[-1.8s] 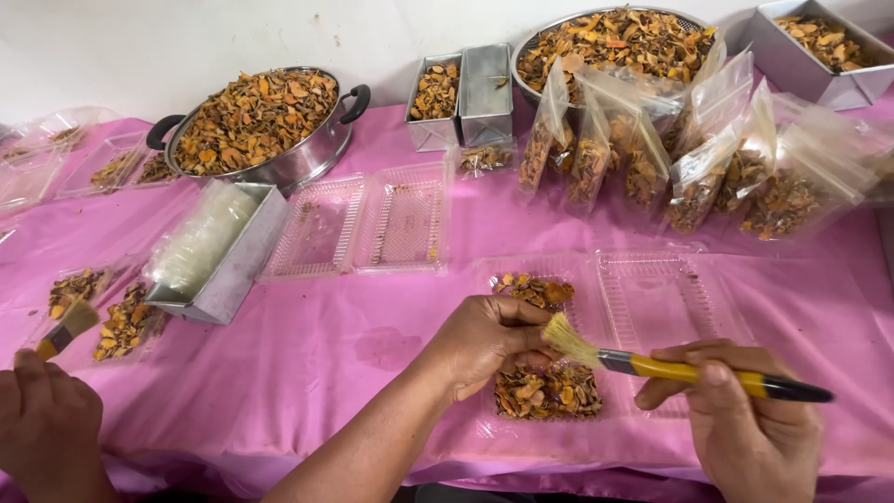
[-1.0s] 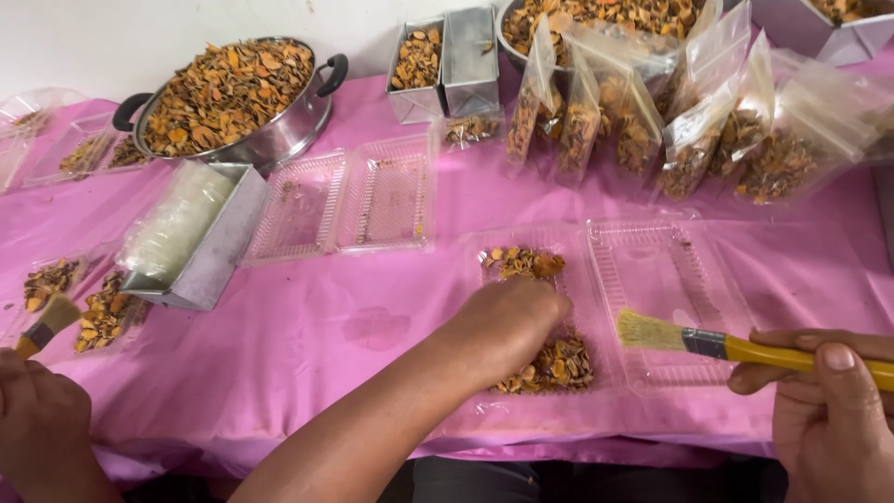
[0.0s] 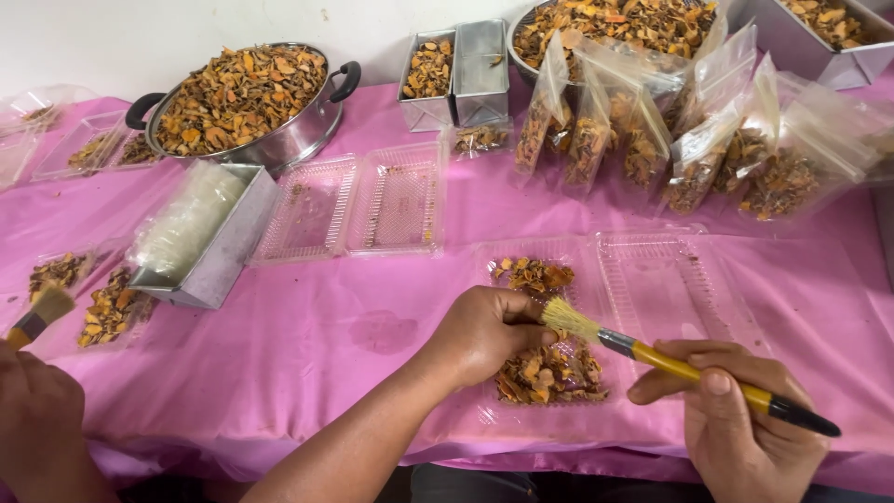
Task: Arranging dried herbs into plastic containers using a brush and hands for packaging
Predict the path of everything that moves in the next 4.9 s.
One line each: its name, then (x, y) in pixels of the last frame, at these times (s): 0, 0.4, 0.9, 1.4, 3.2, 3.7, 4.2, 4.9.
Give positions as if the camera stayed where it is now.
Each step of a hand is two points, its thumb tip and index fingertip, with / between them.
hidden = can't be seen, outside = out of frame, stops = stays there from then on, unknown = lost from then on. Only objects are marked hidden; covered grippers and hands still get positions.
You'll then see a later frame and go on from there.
yellow-handled paintbrush: (673, 365) (677, 369) (685, 361) (735, 369) (683, 325) (683, 325) (683, 325) (695, 337)
pinch of dried herb slices: (556, 333) (545, 323) (542, 311) (536, 265) hidden hidden hidden hidden
left hand: (554, 335)/(561, 325) (546, 329)/(548, 317) (540, 312)/(544, 296) (517, 265)/(525, 273) (520, 261)/(550, 222) (517, 258)/(546, 223) (517, 251)/(541, 214) (531, 395)/(520, 403)
right hand: (716, 379)/(697, 358) (726, 367)/(699, 356) (724, 373)/(696, 359) (788, 365)/(746, 349) unknown

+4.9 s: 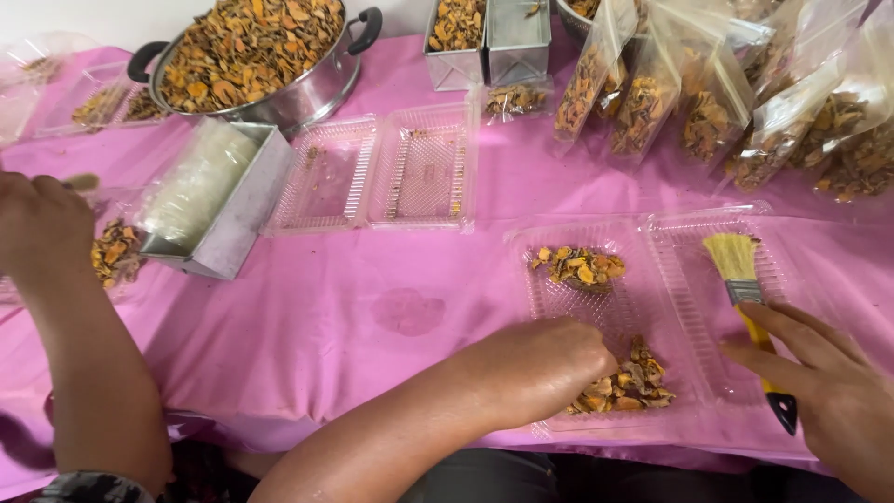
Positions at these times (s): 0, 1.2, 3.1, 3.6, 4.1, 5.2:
yellow-handled paintbrush: (756, 324) (779, 386) (872, 370) (862, 377) (850, 384) (782, 398)
pinch of dried herb slices: hidden (600, 323) (631, 286) (617, 254) hidden hidden
left hand: (580, 382)/(568, 390) (605, 332)/(610, 340) (581, 302)/(624, 304) (575, 303)/(629, 272) (607, 374)/(601, 387) (605, 334)/(605, 317)
right hand: (792, 366)/(730, 347) (830, 400)/(784, 373) outside/(876, 370) unknown

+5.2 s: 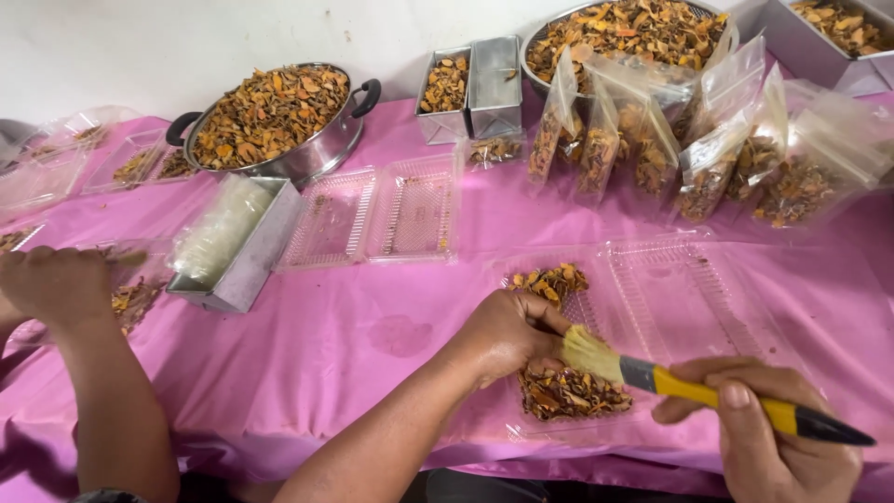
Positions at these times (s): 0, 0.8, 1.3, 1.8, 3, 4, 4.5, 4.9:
yellow-handled paintbrush: (698, 393) (717, 354) (754, 360) (761, 367) (726, 379) (778, 366) (788, 372) (783, 374)
pinch of dried herb slices: (570, 335) (567, 278) (558, 283) hidden hidden hidden hidden hidden
pinch of dried herb slices: hidden hidden hidden hidden (591, 350) (568, 281) hidden hidden
left hand: (571, 352)/(571, 336) (564, 289)/(560, 276) (520, 298)/(532, 303) (543, 389)/(559, 402) (592, 369)/(596, 362) (531, 297)/(540, 303) (573, 383)/(572, 385) (596, 411)/(592, 411)
right hand: (729, 393)/(703, 383) (759, 340)/(735, 342) (807, 349)/(779, 348) (826, 360)/(799, 357) (775, 373)/(721, 368) (840, 357)/(784, 351) (860, 371)/(829, 375) (849, 370)/(789, 357)

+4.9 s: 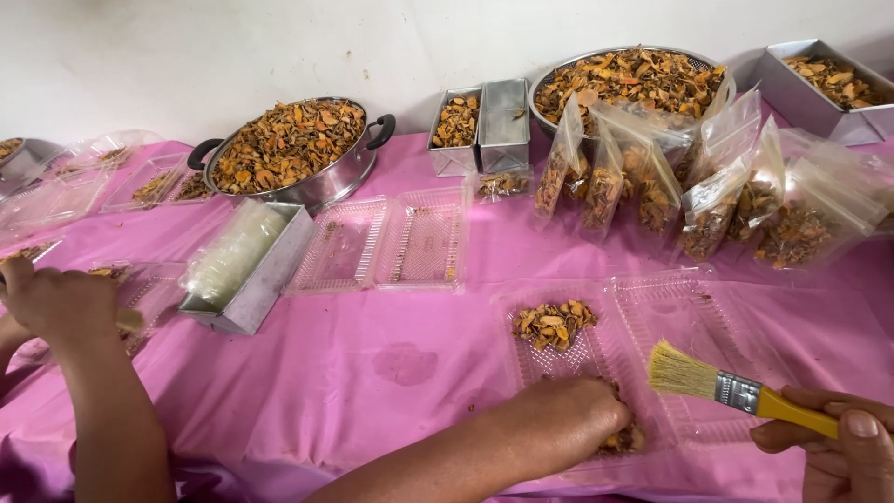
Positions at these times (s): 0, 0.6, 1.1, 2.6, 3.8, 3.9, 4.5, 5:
yellow-handled paintbrush: (785, 408) (721, 434) (717, 433) (757, 412) (747, 414) (749, 416) (744, 416) (741, 415)
left hand: (599, 441)/(595, 441) (589, 384)/(590, 370) (587, 395)/(589, 380) (585, 401)/(592, 406) (599, 444)/(603, 450) (603, 448)/(607, 451) (577, 452)/(589, 460) (591, 456)/(578, 458)
right hand: (850, 404)/(790, 391) (773, 431)/(733, 421) (756, 421)/(713, 413) (790, 390)/(755, 386) (769, 399)/(744, 392) (772, 398)/(745, 394) (767, 395)/(742, 390) (765, 398)/(739, 388)

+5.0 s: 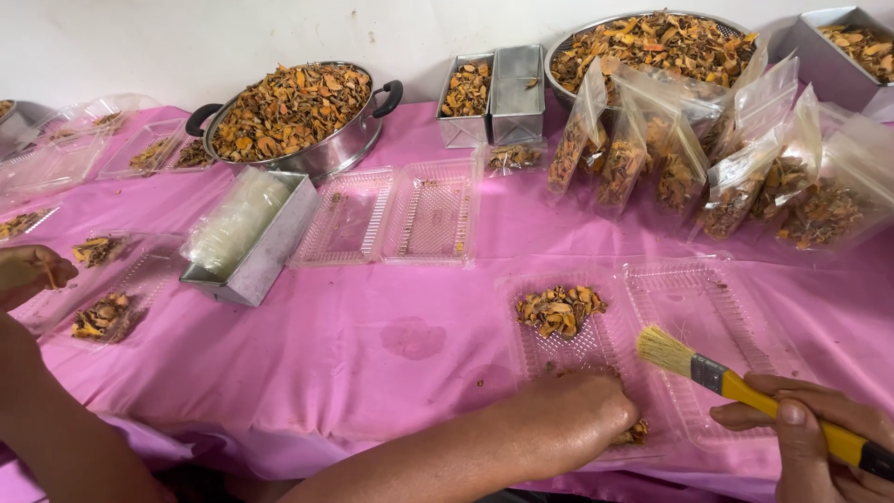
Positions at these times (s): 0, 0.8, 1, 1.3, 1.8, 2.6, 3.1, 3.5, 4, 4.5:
yellow-handled paintbrush: (761, 400) (740, 439) (747, 416) (734, 416) (742, 412) (757, 404) (719, 386) (716, 382) (710, 385) (708, 384)
pinch of dried herb slices: hidden (593, 357) (601, 363) (589, 356) (578, 343) hidden hidden hidden hidden hidden
left hand: (600, 436)/(587, 437) (592, 364)/(595, 345) (599, 368)/(604, 345) (586, 365)/(590, 345) (579, 344)/(584, 325) (547, 360)/(560, 369) (574, 392)/(593, 389) (587, 386)/(604, 371) (602, 401)/(610, 406) (579, 409)/(568, 423)
right hand: (789, 383)/(760, 371) (782, 432)/(729, 426) (785, 420)/(740, 408) (778, 417)/(752, 403) (786, 402)/(756, 393) (788, 391)/(749, 377) (737, 383)/(723, 371) (738, 384)/(726, 373) (732, 384)/(718, 374) (729, 385)/(717, 377)

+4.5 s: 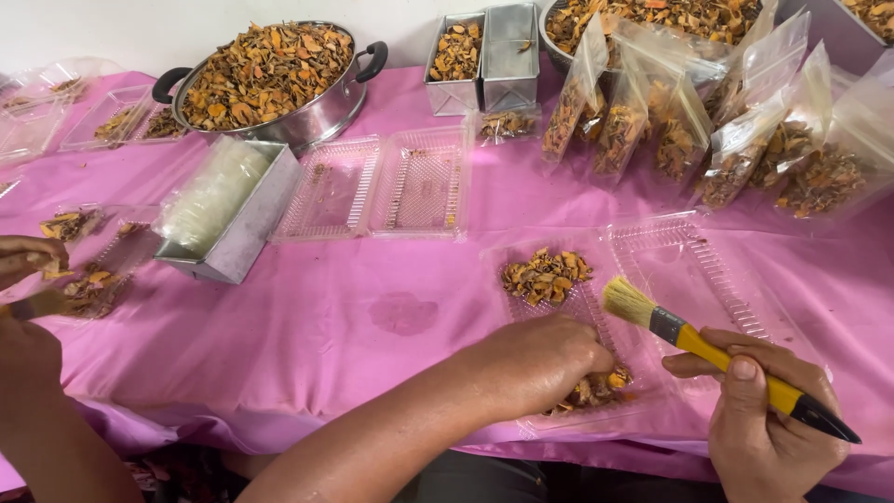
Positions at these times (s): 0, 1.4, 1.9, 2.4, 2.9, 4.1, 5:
yellow-handled paintbrush: (718, 356) (735, 407) (726, 409) (760, 375) (768, 358) (750, 351) (759, 361)
pinch of dried herb slices: hidden hidden (591, 338) (590, 313) (600, 306) (587, 336) (571, 265)
left hand: (582, 383)/(571, 397) (589, 354)/(606, 343) (586, 359)/(597, 340) (587, 332)/(588, 310) (598, 320)/(599, 300) (577, 340)/(586, 331) (520, 277)/(542, 289)
right hand: (741, 357)/(727, 349) (780, 407)/(724, 412) (751, 394)/(718, 381) (816, 374)/(785, 371) (811, 366)/(786, 362) (792, 344)/(771, 338) (802, 359)/(778, 351)

